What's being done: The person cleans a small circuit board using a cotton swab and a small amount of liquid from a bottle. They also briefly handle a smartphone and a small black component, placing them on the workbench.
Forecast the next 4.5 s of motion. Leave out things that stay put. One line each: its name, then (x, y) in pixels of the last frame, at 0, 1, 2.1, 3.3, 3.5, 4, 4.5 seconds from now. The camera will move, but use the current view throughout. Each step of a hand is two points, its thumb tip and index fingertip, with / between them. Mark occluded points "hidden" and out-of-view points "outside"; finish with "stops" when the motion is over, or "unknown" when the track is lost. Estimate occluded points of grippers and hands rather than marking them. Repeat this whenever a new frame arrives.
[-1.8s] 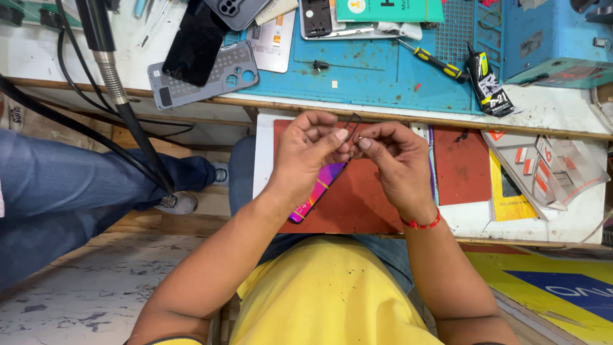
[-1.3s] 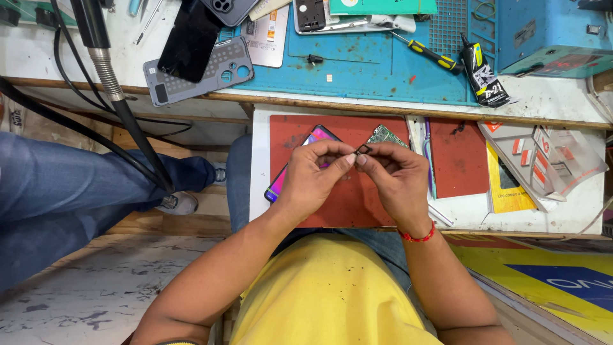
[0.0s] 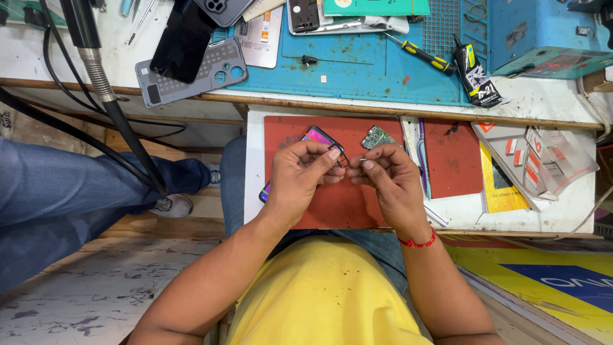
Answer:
black SIM tray: (341, 159) (342, 158) (347, 165) (323, 154) (324, 161) (327, 158) (366, 191)
white SIM card: (324, 79) (324, 79) (324, 79) (324, 79) (324, 79) (366, 124) (409, 171)
red SIM card: (362, 160) (355, 165) (349, 175) hidden hidden hidden hidden
left hand: (332, 152)/(334, 154) (338, 156)/(338, 156) (343, 164)/(344, 162) (320, 166)/(321, 158) (320, 168)/(320, 162) (323, 169)/(322, 162) (358, 201)/(358, 192)
right hand: (369, 163)/(368, 159) (362, 166)/(358, 160) (357, 174)/(352, 177) (350, 131)/(347, 127) (327, 82)/(327, 73) (331, 68)/(336, 69) (412, 174)/(410, 166)

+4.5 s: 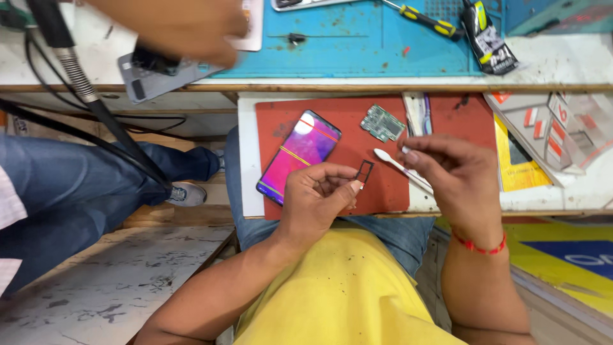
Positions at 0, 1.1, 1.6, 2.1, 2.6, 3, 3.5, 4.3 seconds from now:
smartphone with rubber bands: (299, 156) (299, 156) (299, 156) (299, 156) (299, 156) (309, 156) (307, 145) (307, 159)
black SIM tray: (363, 174) (376, 167) (374, 168) (374, 192) (371, 185) (373, 177) (353, 191) (343, 195)
white SIM card: (405, 149) (374, 173) (371, 173) (373, 192) (368, 184) (370, 176) (350, 191) (341, 195)
left hand: (354, 185)/(355, 176) (370, 181)/(371, 171) (370, 185)/(372, 174) (363, 192)/(357, 181) (339, 170)/(324, 148) (319, 175)/(291, 139) (307, 145)/(306, 120) (309, 159)/(310, 132)
right hand: (410, 153)/(409, 144) (385, 174)/(395, 167) (380, 175)/(390, 162) (376, 195)/(371, 183) (374, 187)/(368, 181) (377, 179)/(374, 169) (359, 194)/(354, 185) (349, 200)/(345, 191)

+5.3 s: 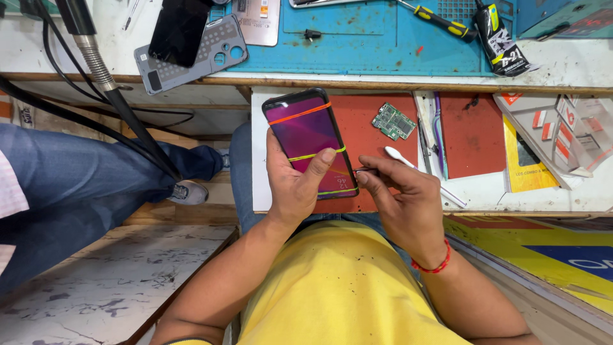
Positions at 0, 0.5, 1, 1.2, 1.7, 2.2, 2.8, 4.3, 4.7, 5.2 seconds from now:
smartphone with rubber bands: (309, 144) (309, 142) (312, 135) (312, 136) (315, 138) (121, 121) hidden hidden hidden hidden
black SIM tray: (364, 171) (366, 168) (361, 164) (350, 165) hidden hidden hidden hidden hidden hidden
small green circuit board: (394, 122) (394, 122) (394, 122) (394, 122) (394, 122) (394, 122) (394, 122) (371, 145) stops
white toothbrush: (417, 171) (417, 171) (417, 171) (417, 171) (417, 171) (417, 171) (417, 170) (382, 163) (367, 167) (382, 155)
left hand: (330, 151)/(303, 118) (327, 155)/(291, 119) (320, 152)/(283, 120) (317, 151)/(283, 121) (313, 141)/(299, 115) (76, 110)/(94, 100) (146, 143)/(132, 137) (363, 165)/(358, 126) (358, 166)/(341, 137) (358, 166)/(341, 137)
right hand: (361, 177)/(363, 159) (365, 174)/(373, 156) (360, 172)/(369, 160) (352, 173)/(356, 159) (345, 211)/(350, 175) (364, 199)/(376, 173) (423, 180)/(429, 169) (409, 189)/(392, 162) (400, 182)/(385, 159) (405, 185)/(387, 157)

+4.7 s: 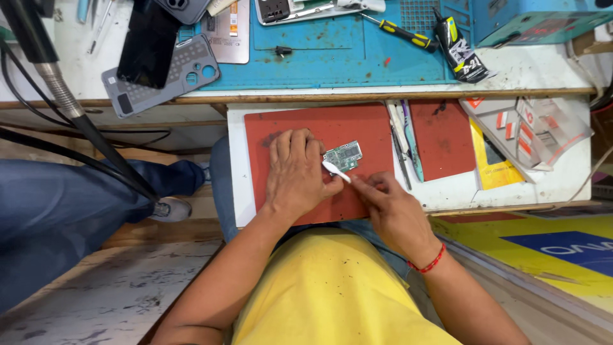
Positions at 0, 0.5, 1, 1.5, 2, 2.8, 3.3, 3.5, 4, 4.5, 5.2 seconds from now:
white toothbrush: (346, 178) (360, 165) (374, 151) (355, 170) (338, 177) (372, 150) (377, 156) (386, 162) (403, 170) (398, 174) (398, 174)
black and yellow B-21 tube: (460, 52) (460, 52) (460, 52) (460, 52) (460, 52) (460, 52) (460, 52) (460, 52) (460, 52) (455, 52) (283, 167)
left hand: (337, 177)/(318, 151) (337, 177)/(318, 151) (337, 175)/(320, 151) (332, 179)/(321, 152) (334, 178)/(321, 148) (333, 181)/(319, 152) (333, 179)/(321, 152) (333, 177)/(321, 152) (329, 153)/(317, 130) (327, 138)/(319, 119) (278, 157)/(286, 137)
right hand: (379, 191)/(363, 170) (383, 193)/(363, 167) (387, 186)/(369, 164) (387, 194)/(363, 169) (372, 194)/(356, 173) (382, 189)/(367, 167) (383, 196)/(364, 170) (377, 188)/(367, 171) (404, 184)/(403, 173) (448, 77)/(467, 56) (320, 73)/(318, 52)

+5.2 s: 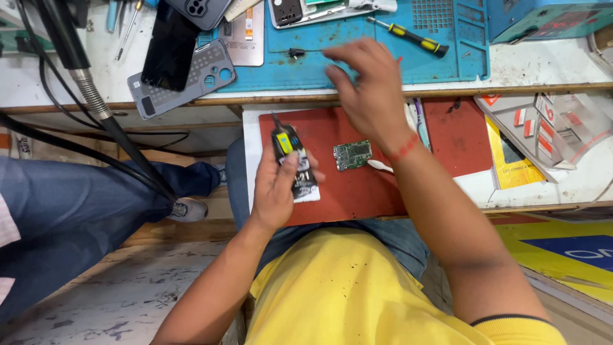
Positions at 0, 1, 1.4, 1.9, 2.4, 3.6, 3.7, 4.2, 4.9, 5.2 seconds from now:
white toothbrush: (387, 169) (387, 169) (387, 169) (387, 169) (387, 169) (357, 169) (378, 148) (347, 165) (341, 164) (342, 168)
black and yellow B-21 tube: (295, 165) (330, 178) (327, 178) (327, 179) (334, 170) (443, 47) stops
small black cap: (297, 52) (373, 163) (366, 165) (363, 166) (350, 138) outside stops
left hand: (290, 155)/(299, 136) (337, 192)/(342, 156) (334, 193)/(339, 157) (334, 194)/(339, 158) (338, 166)/(343, 152) (343, 177)/(334, 149) (343, 176)/(331, 147) (340, 178)/(322, 149) stops
right hand: (333, 73)/(331, 53) (383, 163)/(378, 153) (377, 166)/(372, 156) (373, 167)/(367, 156) (372, 171)/(378, 128) (386, 186)/(369, 163) (385, 185)/(369, 165) (377, 183)/(357, 159) (379, 179)/(360, 156) (372, 187)/(351, 164)

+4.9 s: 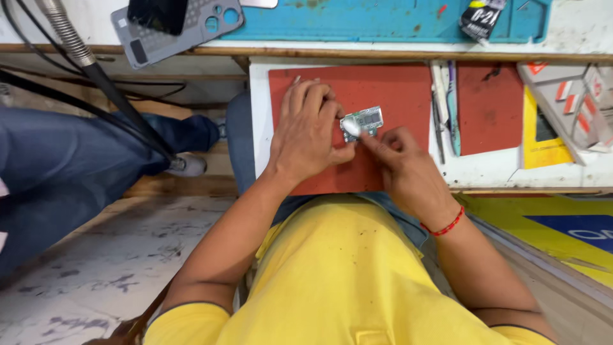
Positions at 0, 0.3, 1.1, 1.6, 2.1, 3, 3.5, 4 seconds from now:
white toothbrush: (359, 134) (357, 138) (388, 113) (375, 120) (362, 142) (376, 123) (366, 141) (353, 145)
right hand: (392, 153)/(374, 126) (384, 161)/(364, 135) (392, 158)/(373, 130) (389, 161)/(370, 133) (390, 163)/(366, 132) (394, 163)/(373, 134) (392, 163)/(371, 136) (385, 157)/(367, 131)

